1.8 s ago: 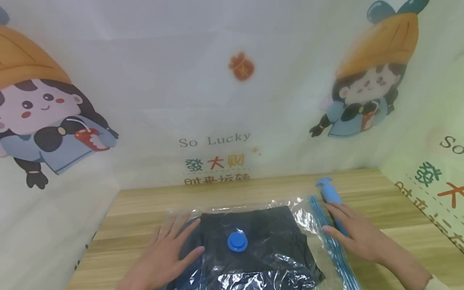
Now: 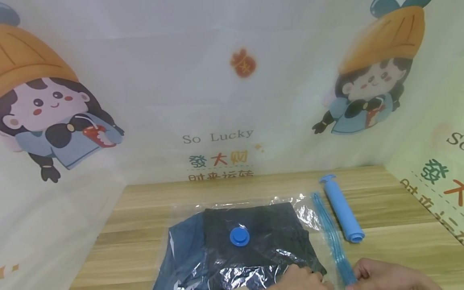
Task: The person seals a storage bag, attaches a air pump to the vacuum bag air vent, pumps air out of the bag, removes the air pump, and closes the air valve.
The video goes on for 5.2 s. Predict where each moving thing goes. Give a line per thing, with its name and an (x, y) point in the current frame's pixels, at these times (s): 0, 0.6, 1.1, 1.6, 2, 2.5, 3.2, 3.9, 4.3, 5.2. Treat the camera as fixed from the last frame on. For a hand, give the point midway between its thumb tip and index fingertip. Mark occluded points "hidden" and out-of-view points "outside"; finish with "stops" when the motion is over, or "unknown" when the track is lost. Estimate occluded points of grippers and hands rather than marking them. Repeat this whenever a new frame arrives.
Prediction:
small blue zipper slider clip: hidden hidden (347, 283) (341, 273) (340, 275) (340, 269) (334, 271) (340, 269) (345, 274) (336, 257)

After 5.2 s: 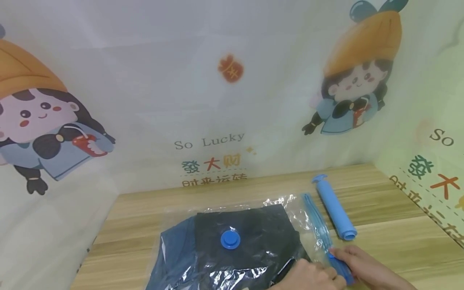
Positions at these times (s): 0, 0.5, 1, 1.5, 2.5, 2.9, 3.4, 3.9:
small blue zipper slider clip: (330, 256) (326, 248) (320, 238) (316, 228) (310, 214) (307, 209) (305, 205) (305, 201)
left hand: (328, 283) (324, 282) (321, 280) (319, 282) (315, 282) stops

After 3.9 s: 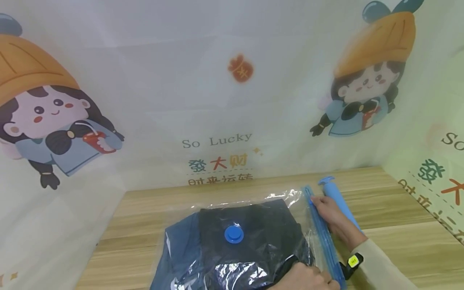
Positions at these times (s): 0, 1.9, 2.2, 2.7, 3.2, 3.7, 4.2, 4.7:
left hand: (321, 286) (246, 235) (227, 231) stops

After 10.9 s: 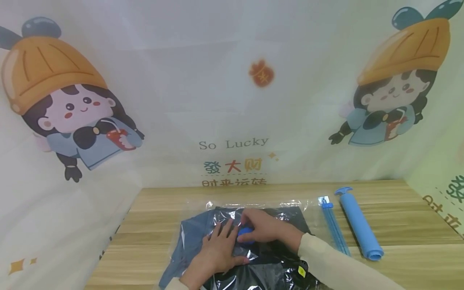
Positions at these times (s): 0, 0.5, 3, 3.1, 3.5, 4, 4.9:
round blue valve cap: (246, 234) (246, 233) hidden (383, 225) stops
blue hand air pump: (360, 225) (360, 225) (358, 224) (358, 220) (340, 199) (295, 187) (254, 204)
right hand: (235, 227) (238, 227) (338, 210) (338, 204) (325, 186) (285, 177) (247, 191)

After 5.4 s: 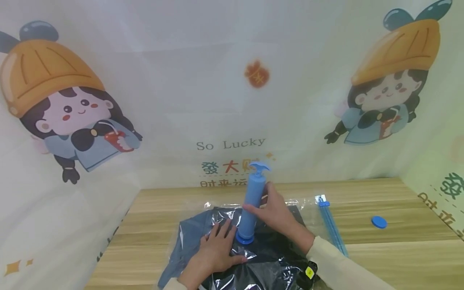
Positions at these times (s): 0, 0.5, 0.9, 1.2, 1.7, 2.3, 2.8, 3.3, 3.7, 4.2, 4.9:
blue hand air pump: (252, 204) (248, 206) (249, 208) (250, 209) (247, 211) stops
right hand: (244, 193) (237, 194) (237, 195) (238, 197) (236, 202) (235, 200) (237, 185) (233, 187) (230, 190) (236, 186) (233, 190)

